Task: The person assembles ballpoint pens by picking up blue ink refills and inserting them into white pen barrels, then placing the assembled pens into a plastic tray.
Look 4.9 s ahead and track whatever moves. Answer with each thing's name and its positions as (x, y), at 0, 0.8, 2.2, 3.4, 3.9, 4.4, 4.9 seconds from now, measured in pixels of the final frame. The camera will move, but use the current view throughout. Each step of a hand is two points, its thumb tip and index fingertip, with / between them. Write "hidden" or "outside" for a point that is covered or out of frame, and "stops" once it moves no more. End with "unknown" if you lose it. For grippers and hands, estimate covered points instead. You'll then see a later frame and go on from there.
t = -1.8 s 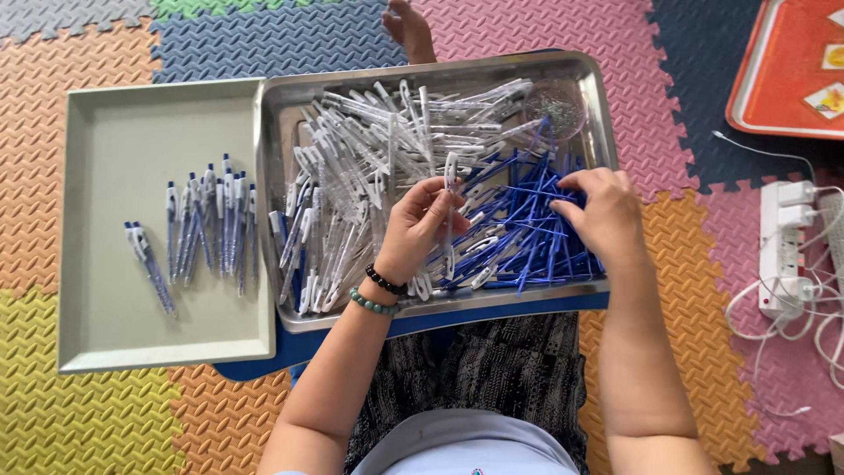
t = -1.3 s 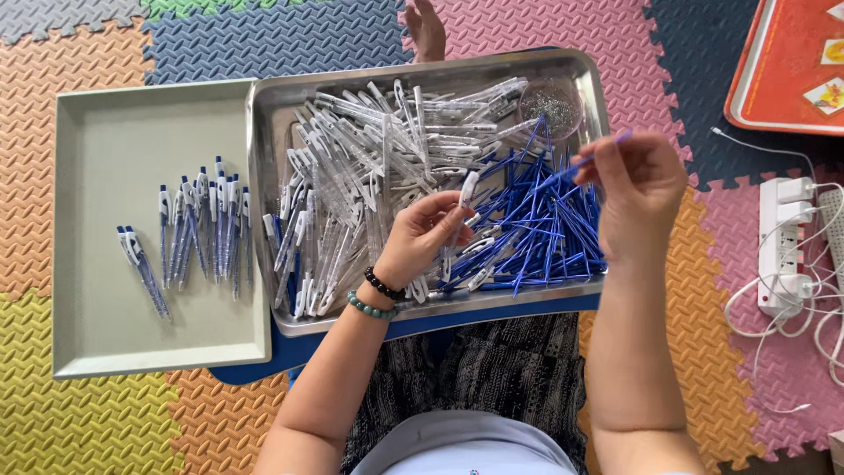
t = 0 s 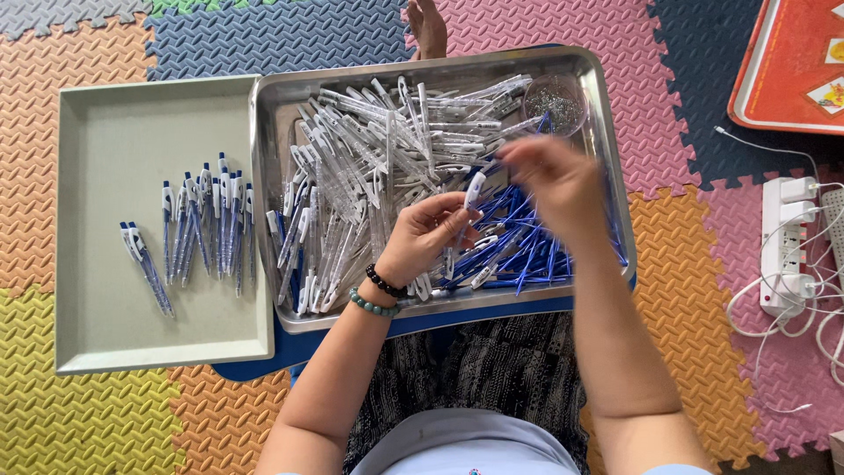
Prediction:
blue pen clicker: hidden (512, 164) (500, 157) (491, 157) (491, 158) stops
left hand: (467, 213)/(473, 198) (451, 199)/(457, 185) (470, 217)/(476, 203) stops
right hand: (510, 152)/(510, 160) (523, 175)/(531, 169) (495, 162)/(510, 134) (490, 152)/(490, 138) (490, 154)/(484, 136) (490, 151)/(489, 137) (486, 157)/(486, 146)

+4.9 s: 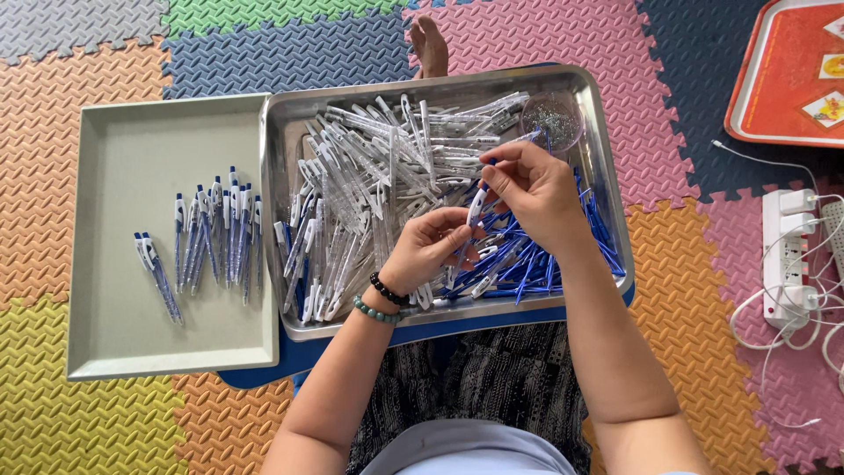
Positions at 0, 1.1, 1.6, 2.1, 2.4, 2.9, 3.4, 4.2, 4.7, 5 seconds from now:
right hand: (484, 169)/(484, 159) (483, 175)/(486, 178) (488, 183)/(492, 190) (490, 184)/(499, 196) (488, 184)/(499, 196) (483, 180)/(487, 190) (490, 182)/(499, 195) (489, 181)/(501, 201) (490, 173)/(500, 196) (489, 174)/(495, 194)

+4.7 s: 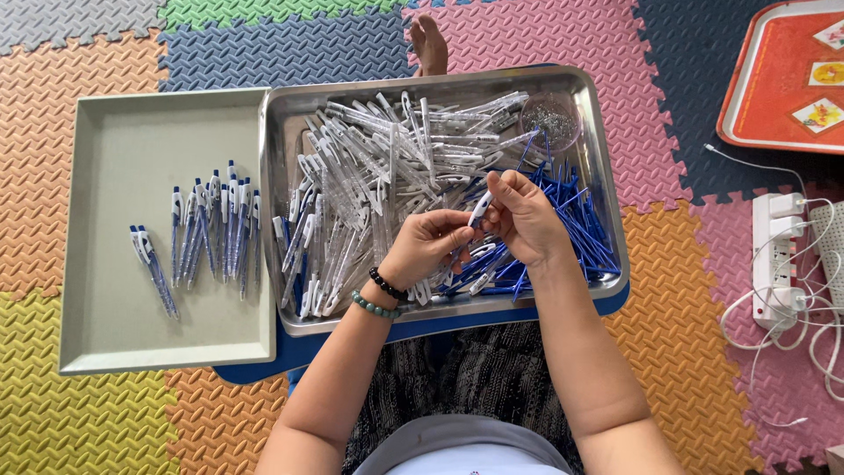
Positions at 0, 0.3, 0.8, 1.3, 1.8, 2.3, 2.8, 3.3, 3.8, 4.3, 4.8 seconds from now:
clear pen barrel with white clip: (473, 223) (472, 222) (473, 225) (470, 226) (473, 227) (392, 193) (189, 220) (190, 235) stops
blue pen clicker: hidden hidden (489, 191) (488, 193) (487, 194) (394, 191) (300, 188) (205, 184) stops
clear pen barrel with white clip: hidden hidden hidden hidden hidden hidden hidden (452, 224) (448, 207) (457, 208) (455, 204)
left hand: (474, 231)/(477, 218) (474, 230)/(479, 216) (469, 227)/(480, 218) (469, 229)/(477, 214) (473, 234)/(478, 219) (390, 202)/(390, 189) (208, 216)/(204, 189) (463, 250)/(452, 228) (448, 242)/(458, 221) (467, 208)/(470, 197) (450, 201)/(440, 180)
right hand: (490, 171)/(499, 194) (489, 172)/(495, 193) (497, 171)/(490, 185) (490, 181)/(485, 196) (498, 175)/(486, 182) (542, 178)/(540, 176) (514, 235)/(516, 224) (488, 256)/(490, 233) (546, 228)/(528, 213) (522, 182)/(531, 177) (532, 189)/(543, 180)

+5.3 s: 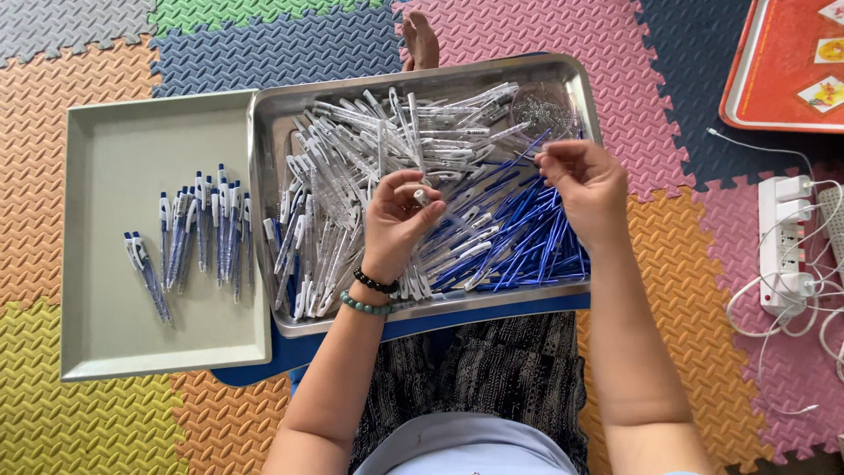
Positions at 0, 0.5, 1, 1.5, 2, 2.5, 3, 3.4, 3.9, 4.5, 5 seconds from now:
clear pen barrel with white clip: (422, 201) (444, 218) (445, 221) (436, 213) (444, 211) (446, 213) (450, 218) (451, 217) (450, 217) (444, 212) (444, 211)
blue ink refill: hidden hidden hidden hidden (538, 136) (521, 130) (499, 152) (459, 194) (447, 225) stops
left hand: (448, 204)/(426, 173) (445, 208)/(452, 189) (447, 211)/(453, 197) (430, 197)/(444, 177) (441, 205)/(447, 180) (443, 208)/(458, 187) (447, 210)/(458, 191) (444, 210)/(458, 191) (444, 208)/(457, 189) (437, 202)/(446, 176) (438, 202)/(447, 176)
right hand: (540, 161)/(546, 149) (457, 189)/(468, 159) (451, 197)/(456, 186) (553, 144)/(559, 141) (527, 138)/(556, 127) (539, 112)/(564, 91) (514, 134)/(533, 105) (466, 170)/(471, 146) (491, 161)/(487, 149) (553, 156)/(557, 151) (511, 185)/(517, 181)

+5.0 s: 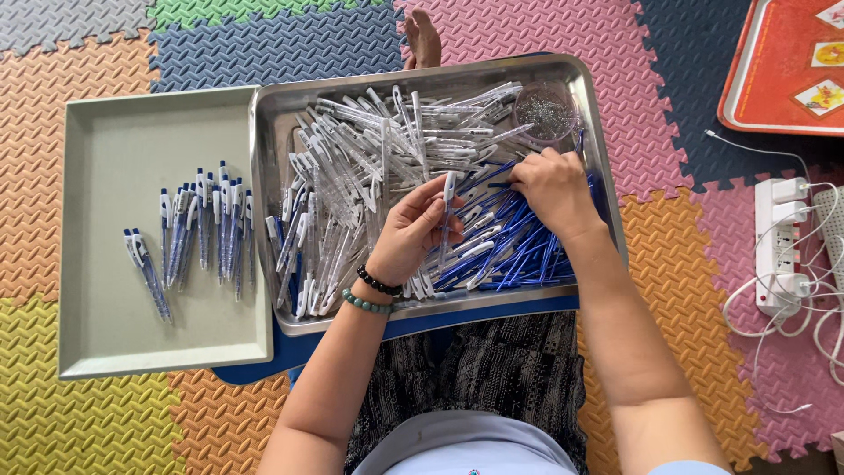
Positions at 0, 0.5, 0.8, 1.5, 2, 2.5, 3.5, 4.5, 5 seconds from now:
blue pen clicker: (506, 177) (496, 171) (483, 177) (478, 172) (471, 174) (466, 176) (456, 179) (446, 186) (445, 186)
left hand: (441, 202)/(450, 176) (447, 209)/(456, 184) (447, 213)/(458, 187) (448, 214)/(461, 190) (445, 213)/(457, 187) (444, 212)/(456, 186) (443, 209)/(453, 184) stops
right hand: (512, 186)/(519, 182) (523, 159)/(519, 155) (497, 157)/(496, 161) (472, 168)/(484, 155) (473, 160)/(476, 153) (469, 160)/(467, 151) (458, 162)/(453, 149) (432, 164)/(423, 159) (437, 170)/(432, 162)

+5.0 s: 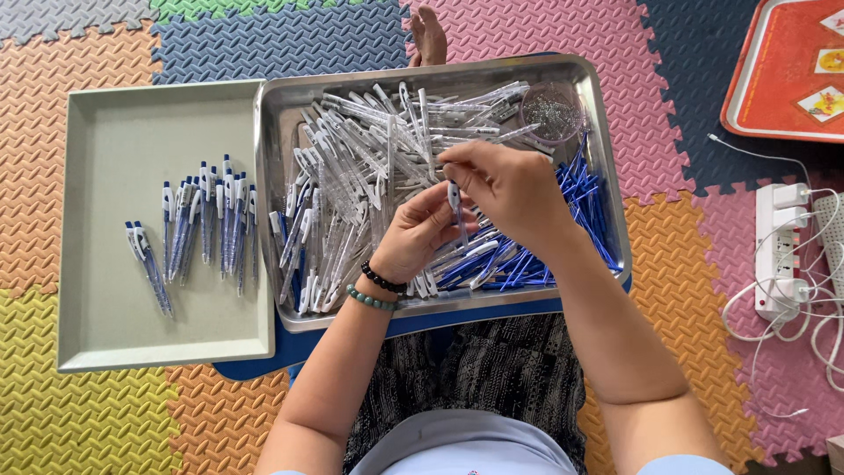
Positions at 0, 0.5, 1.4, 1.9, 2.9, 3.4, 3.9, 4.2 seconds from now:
clear pen barrel with white clip: (458, 211) (456, 207) (295, 197) (168, 223) stops
blue pen clicker: (451, 183) (470, 173) hidden hidden (162, 184) stops
left hand: (449, 205)/(456, 180) (452, 203)/(461, 183) (301, 193)/(298, 150) (186, 224)/(189, 183) (405, 215)/(395, 202) (401, 217)/(395, 200) (383, 199)/(385, 182) (396, 185)/(400, 162)
right hand: (446, 167)/(441, 159) (472, 165)/(477, 166) (537, 176)/(544, 168) (542, 245)/(543, 227) (505, 216)/(509, 199) (537, 171)/(538, 163) (523, 150)/(523, 152) (522, 160)/(531, 155)

